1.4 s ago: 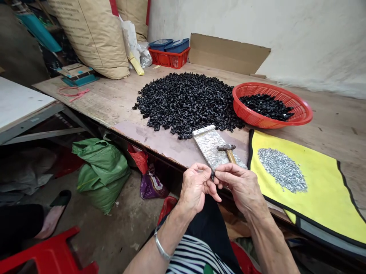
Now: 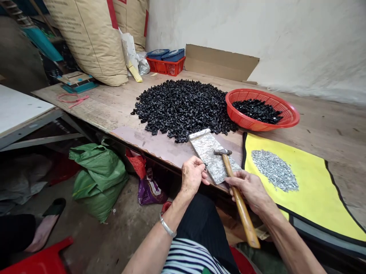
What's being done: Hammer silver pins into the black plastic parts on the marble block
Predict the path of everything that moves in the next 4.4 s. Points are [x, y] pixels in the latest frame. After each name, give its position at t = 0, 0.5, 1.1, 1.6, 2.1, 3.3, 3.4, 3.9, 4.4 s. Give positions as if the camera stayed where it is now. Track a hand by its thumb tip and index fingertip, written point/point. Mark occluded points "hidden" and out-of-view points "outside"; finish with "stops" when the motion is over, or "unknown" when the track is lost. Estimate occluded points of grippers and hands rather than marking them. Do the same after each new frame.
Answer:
wooden-handled hammer: [234, 186] [233, 173] [221, 173] [226, 172] [223, 172] [216, 173] [221, 169] [225, 161] [225, 166]
small black plastic part: [206, 167] [208, 167] [205, 167] [206, 166] [207, 166] [206, 165] [206, 164] [200, 175] [205, 183]
left hand: [206, 165]/[204, 166] [206, 167]/[206, 168] [205, 167]/[205, 169] [206, 167]/[205, 168] [206, 167]/[205, 169] [206, 167]/[205, 169] [206, 166]/[205, 168] [200, 175]/[197, 177] [203, 182]/[200, 183]
right hand: [225, 179]/[233, 180] [233, 184]/[232, 186] [229, 186]/[228, 176] [231, 187]/[231, 173] [231, 189]/[231, 173] [226, 186]/[228, 172] [226, 183]/[226, 171] [231, 173]/[230, 175] [206, 185]/[205, 183]

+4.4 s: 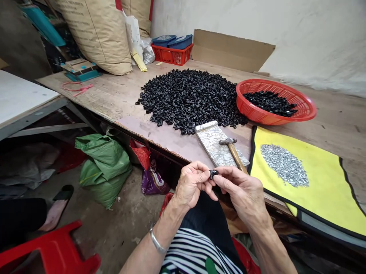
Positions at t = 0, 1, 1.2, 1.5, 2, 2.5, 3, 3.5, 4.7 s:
small black plastic part: [213, 174] [213, 174] [213, 172] [214, 173] [218, 183] [217, 190] hidden hidden hidden
left hand: [212, 172]/[208, 173] [212, 173]/[208, 175] [212, 171]/[208, 173] [212, 173]/[210, 176] [213, 185]/[222, 199] [215, 190]/[218, 198] [214, 191]/[211, 183] [163, 147]/[164, 147] [205, 150]/[201, 151]
right hand: [215, 175]/[214, 173] [212, 178]/[213, 172] [212, 176]/[212, 170] [213, 177]/[214, 169] [222, 184]/[216, 176] [220, 189]/[216, 187] [269, 122]/[270, 129] [281, 169]/[284, 169] [256, 170]/[254, 168]

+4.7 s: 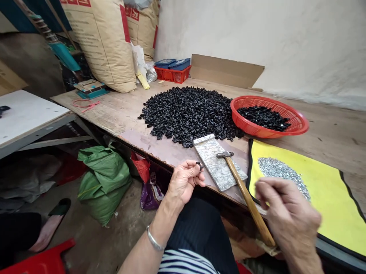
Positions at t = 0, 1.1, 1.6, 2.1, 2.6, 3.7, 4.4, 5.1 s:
wooden-handled hammer: [245, 192] [245, 192] [245, 192] [245, 192] [245, 192] [242, 185] [226, 177] [224, 176]
small black plastic part: [200, 165] [216, 185] [217, 190] [214, 194] [220, 192] [211, 173] [210, 171] [209, 170]
tiny silver pin: hidden [220, 183] [219, 187] [217, 191] hidden hidden hidden hidden
left hand: [202, 165]/[198, 166] [215, 177]/[215, 183] [217, 182]/[216, 188] [217, 185]/[215, 190] [222, 191]/[220, 192] [211, 170]/[209, 171] stops
right hand: [251, 186]/[251, 184] [224, 182]/[222, 185] [220, 186]/[221, 188] [218, 191]/[220, 192] [222, 190]/[226, 191] [238, 185]/[240, 194] [236, 193]/[235, 187] [237, 193]/[234, 177]

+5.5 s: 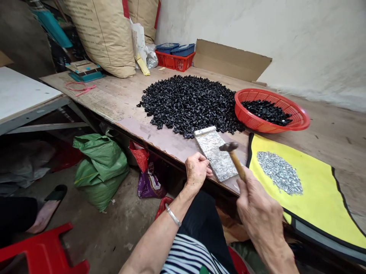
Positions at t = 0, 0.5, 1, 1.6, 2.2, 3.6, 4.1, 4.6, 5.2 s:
wooden-handled hammer: [238, 164] [222, 168] [235, 165] [239, 180] stops
small black plastic part: [209, 161] [209, 161] [210, 166] [216, 177] [222, 177] hidden hidden hidden hidden
tiny silver pin: hidden hidden [211, 165] [217, 176] hidden hidden hidden hidden hidden
left hand: [210, 161]/[208, 162] [209, 161]/[208, 162] [210, 166]/[206, 168] [216, 176]/[212, 177] [219, 179]/[226, 185] [159, 117]/[158, 115] [185, 132]/[177, 122] [180, 145]/[179, 140] [189, 144]/[191, 146]
right hand: [238, 183]/[240, 167] [235, 183]/[234, 169] [235, 172]/[231, 168] [222, 181]/[219, 177] [221, 180]/[223, 177] [275, 174]/[278, 178] unknown

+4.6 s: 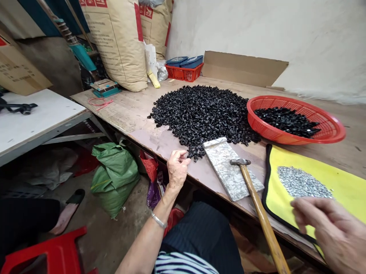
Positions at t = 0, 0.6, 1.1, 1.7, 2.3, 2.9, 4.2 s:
wooden-handled hammer: [257, 204] [257, 204] [257, 204] [257, 204] [257, 204] [257, 204] [253, 188]
small black plastic part: hidden hidden [208, 167] [222, 184] [222, 190] [224, 192] [223, 183]
left hand: [189, 158]/[188, 152] [199, 156]/[201, 159] [207, 165]/[201, 165] [221, 181]/[215, 184] [226, 194]/[222, 189] [229, 195]/[224, 192] [225, 184]/[221, 181]

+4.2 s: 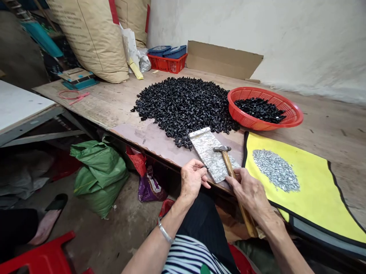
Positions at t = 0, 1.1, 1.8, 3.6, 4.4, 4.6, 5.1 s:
wooden-handled hammer: [231, 170] [223, 172] [221, 174] hidden [234, 186] stops
small black plastic part: [206, 168] [203, 163] [202, 165] [207, 175] [203, 178] [205, 182] hidden
left hand: [208, 169]/[204, 167] [206, 167]/[203, 167] [205, 166]/[203, 166] [207, 177]/[203, 176] [203, 177]/[200, 178] [205, 183]/[203, 185] [206, 185]/[204, 179]
right hand: [228, 176]/[232, 174] [231, 190]/[233, 192] [233, 191]/[232, 185] unknown

